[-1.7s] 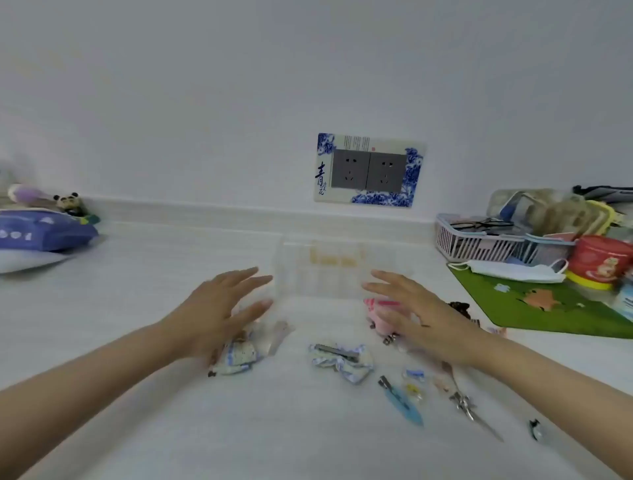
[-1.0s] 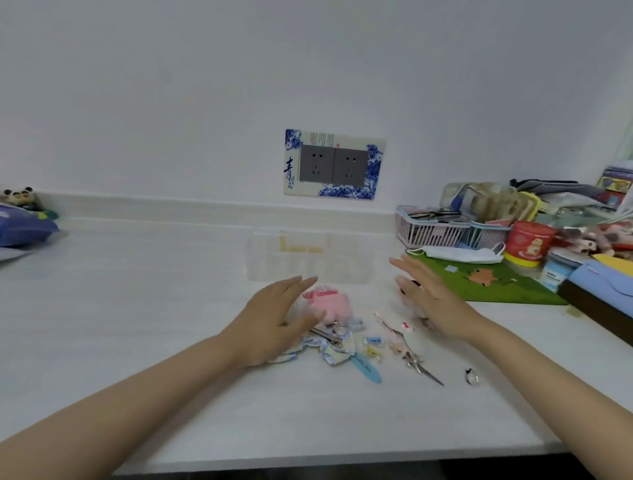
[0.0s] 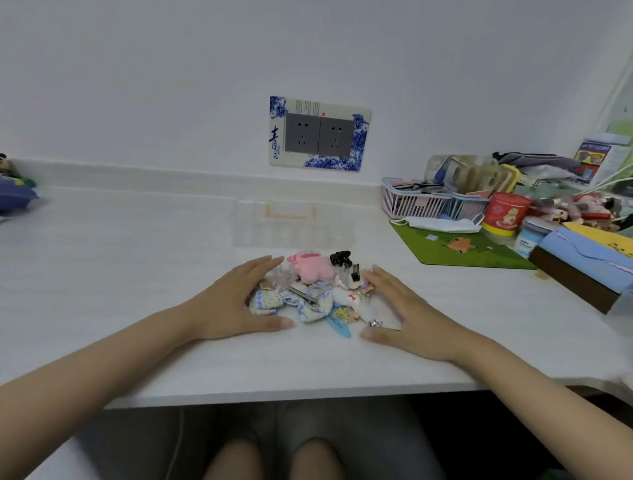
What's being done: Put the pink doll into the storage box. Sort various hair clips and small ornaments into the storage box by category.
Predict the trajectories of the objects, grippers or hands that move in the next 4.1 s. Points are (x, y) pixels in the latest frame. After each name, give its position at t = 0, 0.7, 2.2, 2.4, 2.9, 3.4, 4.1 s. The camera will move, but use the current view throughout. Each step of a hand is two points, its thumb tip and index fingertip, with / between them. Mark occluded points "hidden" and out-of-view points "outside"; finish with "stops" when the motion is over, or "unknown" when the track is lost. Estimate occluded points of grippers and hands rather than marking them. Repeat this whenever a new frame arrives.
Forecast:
pink plush doll: (313, 267) (303, 263) (336, 217) stops
purple clip with floral bow: (367, 288) (353, 281) (353, 281) (353, 281) (355, 271) (331, 199) (321, 221)
small black and clear clip: (406, 320) (372, 314) stops
left hand: (290, 323)/(285, 255) (296, 256)/(288, 245) (314, 213)/(318, 206) (312, 210)/(317, 201) (307, 243)/(321, 242) (280, 232)/(287, 211) (281, 233)/(287, 211)
right hand: (360, 334)/(359, 269) (323, 250)/(323, 261) (345, 202)/(331, 212) (352, 209)/(348, 210) (352, 255)/(355, 260) (336, 182)/(337, 185) (324, 208)/(319, 222)

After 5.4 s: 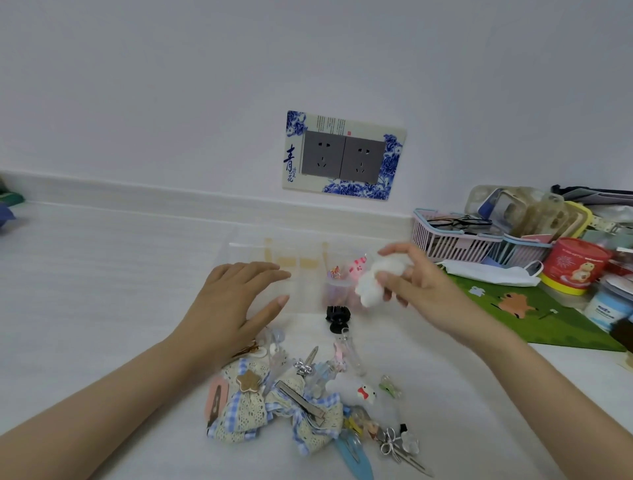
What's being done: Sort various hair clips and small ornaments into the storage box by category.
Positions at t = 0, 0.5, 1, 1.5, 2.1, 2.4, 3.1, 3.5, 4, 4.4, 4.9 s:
white plush hair clip: (381, 277) (335, 267) (330, 270) hidden hidden hidden hidden hidden hidden hidden hidden
white plush clip with red bow: (357, 392) (357, 392) (357, 392) (357, 391) (356, 336) (357, 245) (329, 278) (328, 283) stops
blue gingham lace bow clip: (305, 407) (305, 407) (305, 407) (305, 407) (305, 407) (305, 407) (305, 407) (305, 407) (304, 411) (323, 373) (295, 293)
left hand: (284, 295)/(293, 271) (276, 289)/(289, 270) (275, 290)/(289, 270) (313, 405)/(320, 359) (337, 326)/(339, 319) (294, 261)/(297, 244) (288, 281)/(292, 270) (299, 336)/(304, 319) (297, 428)/(311, 379) (318, 386)/(312, 358) (300, 272)/(271, 312)
right hand: (379, 276)/(376, 258) (331, 265)/(325, 258) (332, 257)/(329, 278) (349, 382)/(356, 374) (349, 331)/(348, 311) (355, 233)/(354, 226) (342, 253)/(329, 279) (328, 326)/(327, 327) (315, 415)/(330, 410) (318, 343)/(314, 343) (307, 266)/(304, 269)

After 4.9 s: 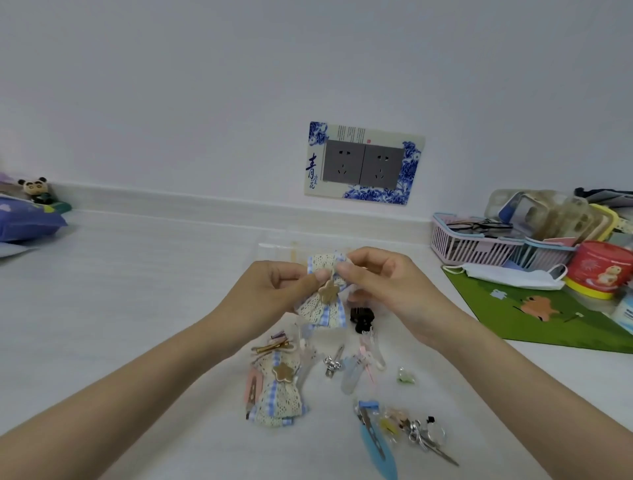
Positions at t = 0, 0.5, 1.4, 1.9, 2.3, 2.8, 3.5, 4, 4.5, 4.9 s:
blue gingham lace bow clip: (326, 291) (341, 258) (334, 279) stops
blue gingham lace bow clip: (281, 383) (281, 383) (279, 385) (288, 364) (332, 270) (334, 262) (330, 268) (332, 274) stops
translucent pink hair clip: (372, 350) (372, 350) (372, 350) (372, 350) (372, 350) (372, 350) (372, 350) (372, 350) (382, 342) (331, 253)
translucent pink hair clip: (307, 358) (307, 358) (307, 358) (307, 358) (307, 358) (307, 358) (307, 358) (310, 361) (307, 345) (300, 332)
left hand: (331, 271)/(305, 307) (317, 294)/(319, 266) (290, 363)/(292, 336) (292, 381)/(284, 361) (329, 272)/(332, 253) (330, 288)/(331, 244) (329, 313)/(339, 259) (316, 378)/(327, 337) (300, 358)/(306, 338) (293, 336)/(295, 327)
right hand: (338, 266)/(333, 269) (342, 237)/(350, 244) (341, 285)/(326, 300) (333, 320)/(322, 323) (335, 281)/(342, 271) (330, 255)/(340, 259) (337, 284)/(328, 276) (376, 354)/(366, 321) (373, 352)/(375, 333) (335, 243)/(338, 235)

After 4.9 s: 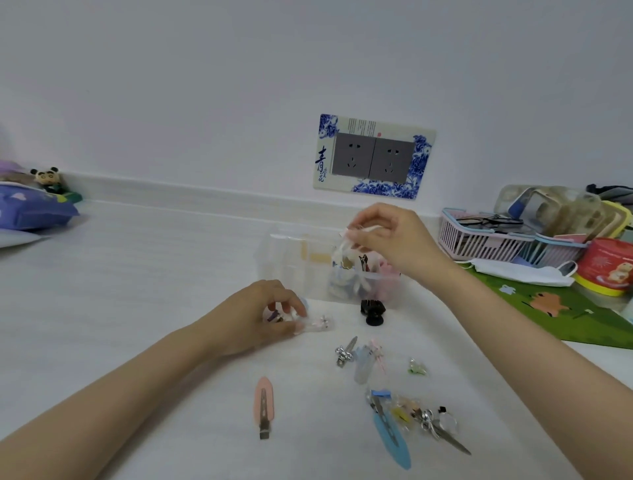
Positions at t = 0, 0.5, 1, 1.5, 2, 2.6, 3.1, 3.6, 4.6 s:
translucent pink hair clip: (343, 245) (320, 257) hidden hidden hidden hidden hidden hidden hidden
translucent pink hair clip: (313, 323) (317, 325) (325, 264) (317, 261) hidden hidden hidden hidden hidden
translucent blue hair clip: (363, 363) (363, 363) (363, 363) (363, 363) (363, 360) (355, 316) (321, 234) (329, 264) (329, 264)
translucent blue hair clip: (311, 311) (311, 311) (311, 311) (311, 311) (311, 311) (311, 311) (311, 311) (297, 302) (323, 250)
left hand: (305, 326)/(307, 317) (311, 328)/(306, 322) (320, 276)/(315, 267) (306, 298)/(306, 255) (372, 349)/(368, 318) (365, 324)/(355, 317) (297, 270)/(293, 247) (313, 305)/(296, 296) (304, 276)/(298, 247)
right hand: (348, 235)/(351, 227) (320, 239)/(316, 244) (336, 261)/(331, 248) (314, 250)/(314, 248) (377, 283)/(368, 281) (369, 314)/(363, 308) (328, 222)/(329, 221) (334, 240)/(324, 238) (315, 236)/(320, 240)

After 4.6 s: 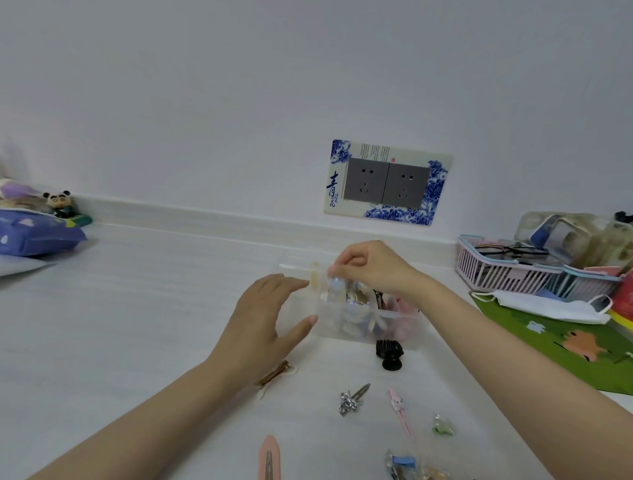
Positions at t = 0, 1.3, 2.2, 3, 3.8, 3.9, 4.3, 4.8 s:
translucent blue hair clip: (336, 286) (348, 303) stops
black claw clip: (390, 354) (370, 322) (318, 324) stops
gold clip with cream bow: (274, 375) hidden (272, 380) (268, 379) (330, 289) (321, 302) (319, 309) (319, 309)
small purple clip: (278, 369) (278, 369) (278, 369) (278, 369) (278, 369) (278, 369) (278, 374) (303, 342)
left hand: (315, 317)/(309, 282) (321, 337)/(313, 279) (298, 359)/(291, 354) (258, 383)/(285, 360) (282, 338)/(282, 334) (285, 357)/(283, 345) (286, 374)/(278, 367) (308, 348)/(295, 328)
right hand: (328, 269)/(333, 273) (381, 318)/(378, 314) (354, 374)/(344, 361) (331, 380)/(323, 368) (329, 262)/(332, 265) (314, 278)/(318, 285) (337, 280)/(329, 279) (307, 339)/(306, 338)

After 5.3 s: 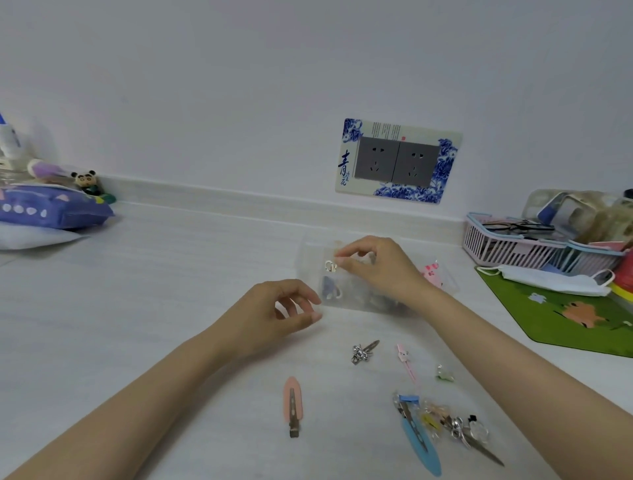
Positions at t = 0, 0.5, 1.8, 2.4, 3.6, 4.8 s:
silver bow hair clip: (363, 352) (364, 350) (363, 269) hidden hidden hidden
small green clip: (445, 374) (445, 374) (445, 374) (445, 374) (372, 281) (353, 256)
pink bunny hairpin: (405, 357) (405, 357) (405, 357) (405, 357) (316, 329) (312, 260)
left hand: (319, 312)/(321, 305) (374, 359)/(366, 335) (344, 287)/(340, 257) (366, 305)/(365, 284) (331, 335)/(317, 327) (318, 258)/(312, 262)
right hand: (336, 259)/(335, 260) (380, 332)/(375, 325) (360, 259)/(360, 257) (390, 250)/(375, 260) (366, 286)/(369, 282) (354, 249)/(351, 255)

